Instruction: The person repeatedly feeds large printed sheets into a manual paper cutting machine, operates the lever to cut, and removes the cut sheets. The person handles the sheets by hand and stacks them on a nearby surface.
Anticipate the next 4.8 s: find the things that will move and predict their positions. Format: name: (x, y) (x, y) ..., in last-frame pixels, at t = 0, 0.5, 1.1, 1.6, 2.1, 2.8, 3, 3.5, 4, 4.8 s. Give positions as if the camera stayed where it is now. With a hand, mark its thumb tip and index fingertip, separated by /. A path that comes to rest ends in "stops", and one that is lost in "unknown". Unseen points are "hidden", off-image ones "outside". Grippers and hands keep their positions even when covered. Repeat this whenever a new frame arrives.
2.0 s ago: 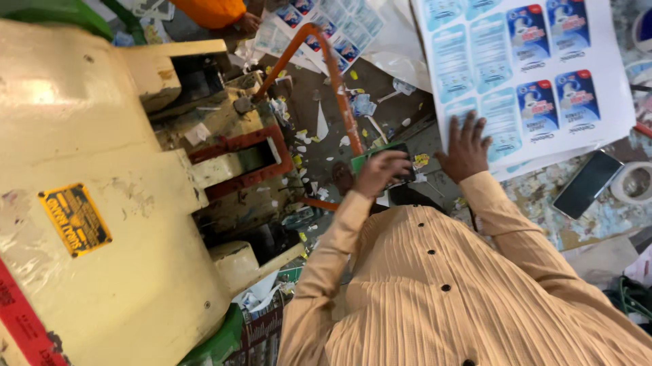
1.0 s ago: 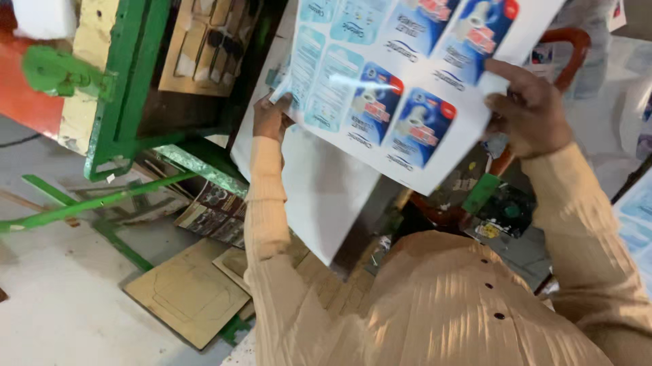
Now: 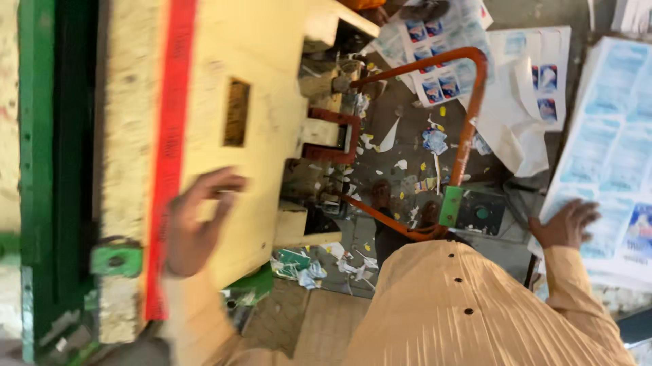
printed label sheet: (616, 163) outside (463, 107) (182, 95) (94, 130) hidden hidden hidden hidden hidden
printed label sheet: hidden hidden (593, 179) (593, 179) (593, 179) (538, 163) (529, 162) (222, 90) (158, 100) hidden
left hand: (236, 195)/(234, 171) (550, 226)/(559, 229) (296, 147)/(298, 126) (147, 165)/(133, 166) (45, 149)/(17, 134) (426, 216)/(432, 213) (460, 226)/(466, 218) (112, 138)/(121, 125) (113, 165)/(101, 168) (116, 137)/(128, 116)
right hand: (527, 215)/(587, 196) (546, 217)/(557, 196) (536, 165)/(546, 134) (259, 103)/(256, 80) (431, 150)/(458, 121) (442, 214)/(457, 186) (506, 213)/(518, 199) (406, 124)/(405, 88) (218, 106)/(208, 74) (420, 195)/(470, 164)

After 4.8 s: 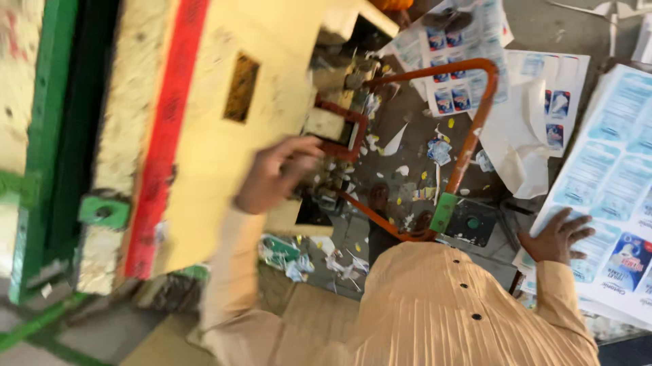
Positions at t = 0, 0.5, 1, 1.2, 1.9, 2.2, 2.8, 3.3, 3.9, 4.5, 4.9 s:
printed label sheet: (611, 193) (651, 200) (548, 131) (386, 66) (272, 95) hidden hidden hidden hidden hidden hidden
printed label sheet: hidden hidden (633, 201) (633, 201) (633, 201) (633, 201) outside outside (310, 59) (173, 75) hidden
left hand: (311, 162)/(315, 141) (569, 263)/(566, 257) (407, 171)/(411, 146) (223, 119)/(224, 107) (187, 153)/(164, 148) (133, 110)/(117, 87) (563, 245)/(560, 244) (493, 184)/(497, 171) (227, 135)/(211, 129) (129, 98)/(107, 78) (360, 157)/(365, 150)
right hand: (512, 227)/(569, 204) (563, 240)/(574, 220) (598, 210)/(610, 177) (511, 123)/(501, 86) (488, 128)/(487, 119) (537, 218)/(615, 198) (566, 230)/(579, 206) outside (374, 121)/(375, 93) (556, 202)/(629, 179) (527, 249)/(579, 221)

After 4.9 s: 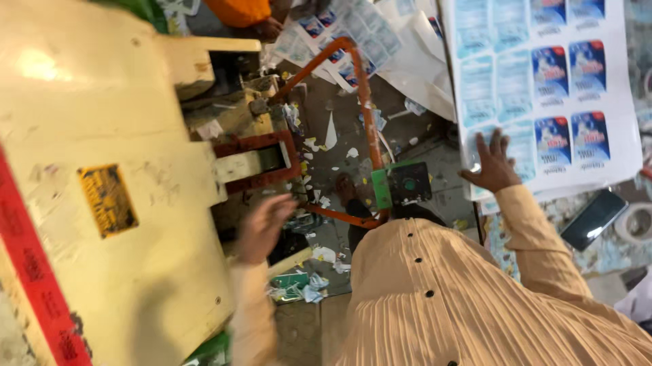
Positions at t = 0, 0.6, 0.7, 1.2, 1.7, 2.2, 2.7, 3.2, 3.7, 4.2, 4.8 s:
printed label sheet: (540, 81) (521, 93) (490, 96) (181, 136) (140, 182) hidden hidden hidden hidden hidden hidden
printed label sheet: hidden hidden (582, 74) (582, 74) (582, 74) (582, 74) (517, 76) (521, 73) (202, 114) (132, 163) (132, 163)
left hand: (287, 208)/(291, 195) (482, 170)/(484, 162) (432, 177)/(436, 159) (74, 253)/(74, 248) (100, 281)/(83, 289) (83, 279)/(73, 257) (444, 178)/(449, 178) (495, 163)/(484, 156) (132, 229)/(130, 227) (95, 260)/(62, 273) (233, 202)/(240, 190)
right hand: (459, 176)/(480, 133) (559, 148)/(580, 129) (561, 158)/(572, 131) (250, 148)/(232, 130) (285, 143)/(276, 130) (417, 165)/(457, 117) (451, 151)/(458, 145) (539, 120)/(547, 111) (264, 102)/(245, 83) (281, 130)/(263, 120) (427, 162)/(459, 123)

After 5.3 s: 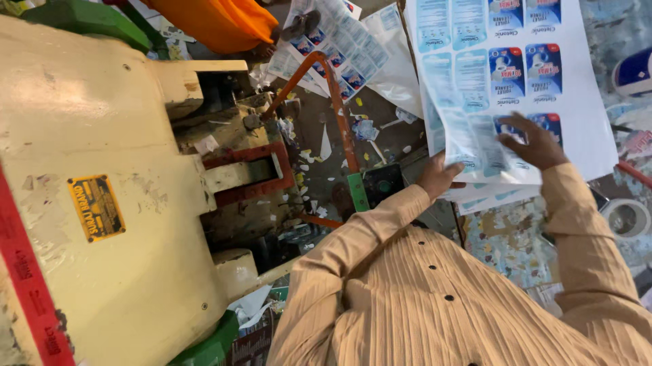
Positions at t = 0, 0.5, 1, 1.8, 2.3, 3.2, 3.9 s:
printed label sheet: (494, 81) (220, 143) (142, 201) hidden hidden hidden hidden
printed label sheet: hidden (405, 138) (405, 138) (405, 138) (458, 97) (63, 196) outside
left hand: (466, 164)/(468, 155) (99, 257)/(97, 235) (113, 283)/(102, 292) (153, 231)/(164, 212) (436, 184)/(439, 178) (54, 278)/(51, 281) outside
right hand: (496, 138)/(498, 118) (335, 139)/(316, 113) (183, 191)/(174, 178) (406, 169)/(429, 131) (447, 152)/(450, 141) (101, 197)/(101, 177) (341, 155)/(382, 114)

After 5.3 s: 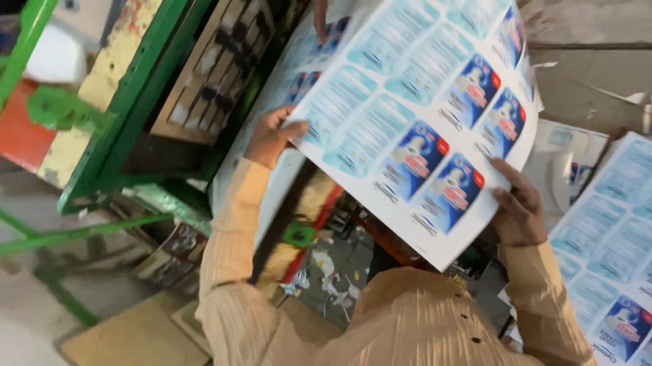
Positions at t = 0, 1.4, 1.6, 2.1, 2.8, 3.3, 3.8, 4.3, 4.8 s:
printed label sheet: (428, 112) hidden hidden hidden (457, 70) hidden hidden hidden hidden
printed label sheet: (606, 254) (606, 254) (647, 260) (585, 230) (353, 121) (260, 117) stops
printed label sheet: hidden hidden hidden (645, 276) (645, 276) (645, 276) (645, 276) (635, 276) (410, 111)
left hand: (306, 125)/(307, 114) (425, 195)/(431, 190) (519, 270)/(527, 279) (477, 214)/(495, 203) (275, 157)/(263, 154) (220, 111)/(211, 96) (420, 209)/(425, 205) (578, 313)/(590, 303) (258, 107)/(264, 105)
right hand: (496, 194)/(497, 166) (521, 265)/(549, 256) (533, 273)/(544, 262) (614, 300)/(626, 284) (416, 161)/(415, 139) (562, 246)/(595, 239) (523, 281)/(557, 274) (643, 347)/outside (458, 204)/(464, 173)

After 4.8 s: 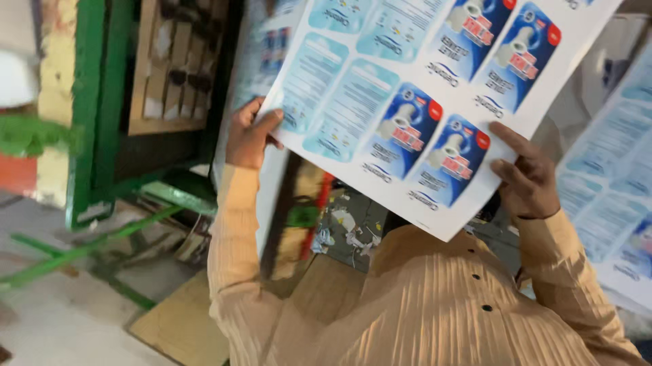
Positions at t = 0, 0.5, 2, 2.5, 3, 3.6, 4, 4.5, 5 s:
printed label sheet: (428, 71) (312, 78) hidden hidden hidden hidden hidden hidden hidden
printed label sheet: (611, 183) (611, 183) (565, 167) (316, 50) (256, 76) hidden hidden hidden hidden
printed label sheet: hidden hidden (582, 163) (582, 163) (582, 163) (582, 163) (608, 149) (499, 103) (295, 34)
left hand: (277, 116)/(281, 110) (229, 134)/(219, 134) (469, 187)/(487, 174) (189, 83)/(192, 79) (189, 113)/(179, 116) (238, 103)/(247, 91) (451, 179)/(462, 180) (376, 113)/(392, 104) (213, 84)/(210, 84)
right hand: (497, 169)/(499, 135) (354, 141)/(347, 123) (586, 252)/(609, 234) (366, 70)/(364, 41) (359, 91)/(357, 78) (462, 173)/(518, 155) (478, 167)/(504, 153) (541, 199)/(575, 175) (312, 71)/(314, 53)

